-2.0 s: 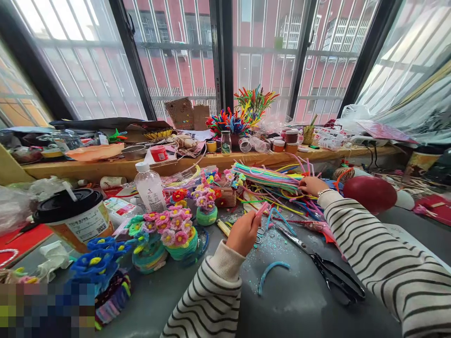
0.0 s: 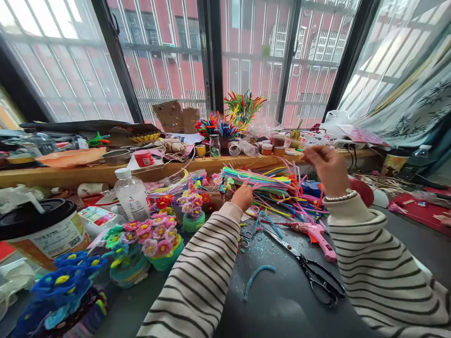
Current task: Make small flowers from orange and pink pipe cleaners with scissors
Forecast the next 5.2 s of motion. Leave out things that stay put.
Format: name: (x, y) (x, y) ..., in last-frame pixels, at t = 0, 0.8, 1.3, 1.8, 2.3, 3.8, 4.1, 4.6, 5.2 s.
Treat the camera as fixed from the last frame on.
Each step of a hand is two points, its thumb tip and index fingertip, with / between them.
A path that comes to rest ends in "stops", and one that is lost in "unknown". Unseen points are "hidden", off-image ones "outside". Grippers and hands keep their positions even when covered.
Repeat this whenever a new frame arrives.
pink pipe cleaner: (254, 188) (216, 241) (207, 241) (218, 244) (209, 239) (205, 231) (209, 235) (215, 237) (227, 242)
pale orange pipe cleaner: (288, 163) (224, 225) (215, 219) (236, 220) (238, 204) (224, 229) (226, 232) (227, 230) (224, 271)
left hand: (252, 192)/(253, 191) (228, 225)/(231, 233) (217, 218)/(222, 226) (229, 228)/(235, 224) (215, 221)/(221, 212) (212, 217)/(215, 217) (216, 217)/(220, 219) (222, 219)/(228, 217) (241, 236)/(244, 246)
right hand: (310, 150)/(307, 151) (265, 196)/(263, 195) (283, 189)/(267, 195) (250, 203)/(245, 209) (258, 199)/(256, 195) (235, 241)/(228, 246) (236, 243)/(238, 256) (237, 240)/(238, 253) (240, 227)/(240, 232)

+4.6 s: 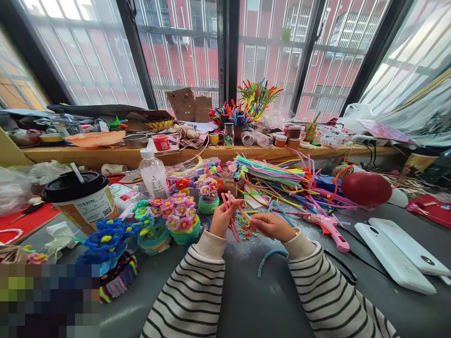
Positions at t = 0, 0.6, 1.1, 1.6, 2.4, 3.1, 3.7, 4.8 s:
pink pipe cleaner: (231, 218) (243, 223) (244, 220) (245, 223) (246, 226) (240, 230) (244, 232) (243, 237)
pale orange pipe cleaner: (243, 212) (240, 248) (240, 245) (243, 233) (257, 211) (256, 237) (260, 240) (257, 218)
left hand: (238, 202)/(244, 201) (257, 218)/(259, 228) (257, 218)/(258, 228) (257, 217)/(261, 227) (257, 215)/(259, 227) (250, 209)/(257, 218) (261, 221)/(265, 231) (255, 214)/(267, 226)
right hand: (253, 222)/(253, 234) (256, 210)/(255, 215) (258, 207)/(257, 211) (263, 204)/(259, 208) (274, 197)/(269, 202) (267, 204)/(263, 211) (266, 203)/(258, 205) (278, 195)/(273, 203)

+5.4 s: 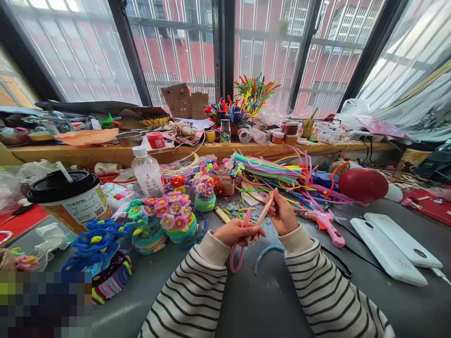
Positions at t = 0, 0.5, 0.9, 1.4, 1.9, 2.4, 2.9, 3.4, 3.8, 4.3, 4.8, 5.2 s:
pink pipe cleaner: (240, 242) (228, 220) (228, 221) (228, 221) (226, 220) (213, 213) (212, 213) (217, 213) (225, 222) (224, 222) (211, 220) (217, 237)
pale orange pipe cleaner: (261, 218) (228, 189) (227, 190) (227, 191) (228, 196) (234, 201) (241, 197) (247, 197) (256, 200) (256, 200) (247, 192) (248, 209)
black-handled scissors: (322, 249) (322, 249) (322, 249) (322, 249) (322, 249) (322, 249) (322, 249) (322, 249) (322, 249) (322, 249) (322, 249) (325, 260)
left hand: (259, 229)/(265, 237) (240, 206)/(243, 206) (240, 206)/(243, 206) (239, 206)/(243, 206) (236, 203)/(239, 202) (217, 195)/(221, 194) (220, 196)/(223, 195) (228, 199)/(229, 200) (238, 206)/(238, 210) (240, 206)/(239, 210) (222, 204)/(224, 203) (226, 219)/(225, 216)
right hand: (275, 190)/(272, 198) (236, 221)/(238, 213) (241, 218)/(243, 217) (241, 217)/(241, 219) (241, 217)/(242, 221) (252, 209)/(251, 213) (264, 199)/(260, 201) (279, 191)/(276, 194) (285, 190)/(286, 190) (286, 192)/(287, 191) (305, 219)/(299, 215) (329, 270)/(322, 254)

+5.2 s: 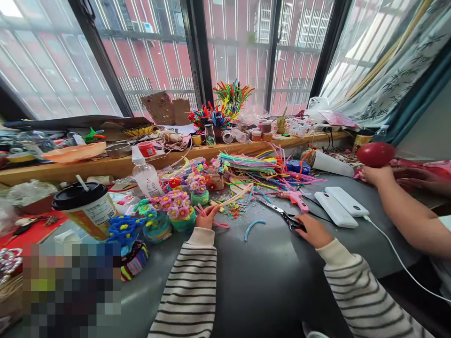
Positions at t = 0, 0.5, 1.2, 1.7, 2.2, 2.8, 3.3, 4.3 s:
pink pipe cleaner: (214, 221) (209, 236) (211, 239) (211, 240) (210, 239) (213, 241) stops
pale orange pipe cleaner: (235, 196) (233, 210) (225, 214) (228, 212) (230, 211) (234, 215) (237, 219) (235, 214)
black-handled scissors: (285, 216) (305, 242) (300, 287) (309, 281) (306, 284) (304, 267) (303, 265) (282, 239)
left hand: (219, 205)/(218, 204) (215, 224)/(216, 222) (212, 225)/(212, 224) (212, 225)/(212, 224) (213, 226)/(212, 223) (218, 227)/(218, 225) stops
right hand: (298, 229)/(293, 221) (294, 232)/(291, 236) (296, 254)/(273, 258) (308, 253)/(275, 258) (310, 253)/(276, 261) (301, 239)/(273, 247) (301, 233)/(269, 244) (278, 217)/(268, 226)

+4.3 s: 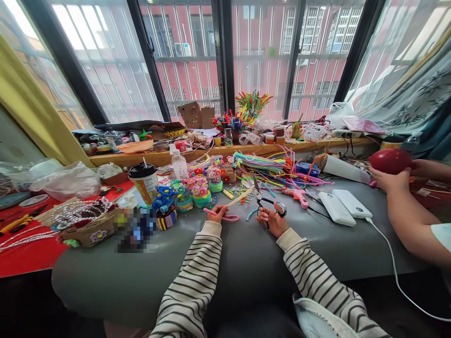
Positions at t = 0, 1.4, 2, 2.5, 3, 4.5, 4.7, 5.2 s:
pink pipe cleaner: (221, 217) (219, 217) (209, 205) (218, 200) (219, 203) (227, 201) (225, 197) (217, 183)
pale orange pipe cleaner: (240, 197) (235, 210) (231, 217) stops
black-handled scissors: (259, 199) (267, 201) (265, 199) (262, 202) (255, 206) (253, 208) stops
left hand: (227, 206)/(226, 207) (217, 203)/(221, 204) (212, 198)/(213, 205) (224, 208)/(222, 201) (221, 201)/(224, 199) (226, 207)/(225, 209) (224, 204)/(224, 205) (226, 205)/(224, 210)
right hand: (274, 203)/(264, 208) (271, 204)/(267, 206) (269, 205)/(263, 206) (267, 206)/(258, 211) (261, 216)/(253, 215) (260, 215)/(251, 219) stops

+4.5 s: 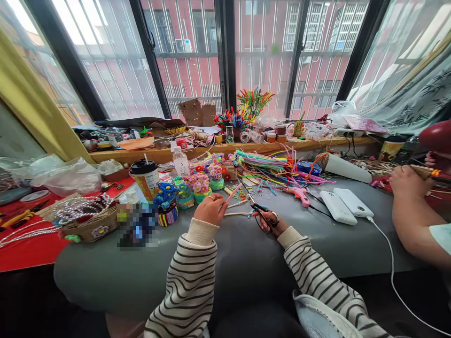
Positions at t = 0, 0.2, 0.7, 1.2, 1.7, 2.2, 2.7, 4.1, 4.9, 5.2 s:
pink pipe cleaner: (229, 198) (227, 194) (220, 180) (227, 191) (210, 196) (223, 190) (211, 200) (218, 207) (223, 197) (216, 199)
left hand: (228, 204)/(227, 206) (227, 201)/(226, 202) (228, 202)/(226, 207) (228, 200)/(228, 205) (231, 201)/(230, 202) (226, 198)/(226, 202) (210, 200)/(213, 205) (219, 198)/(220, 205) (224, 203)/(224, 208) (218, 200)/(222, 205)

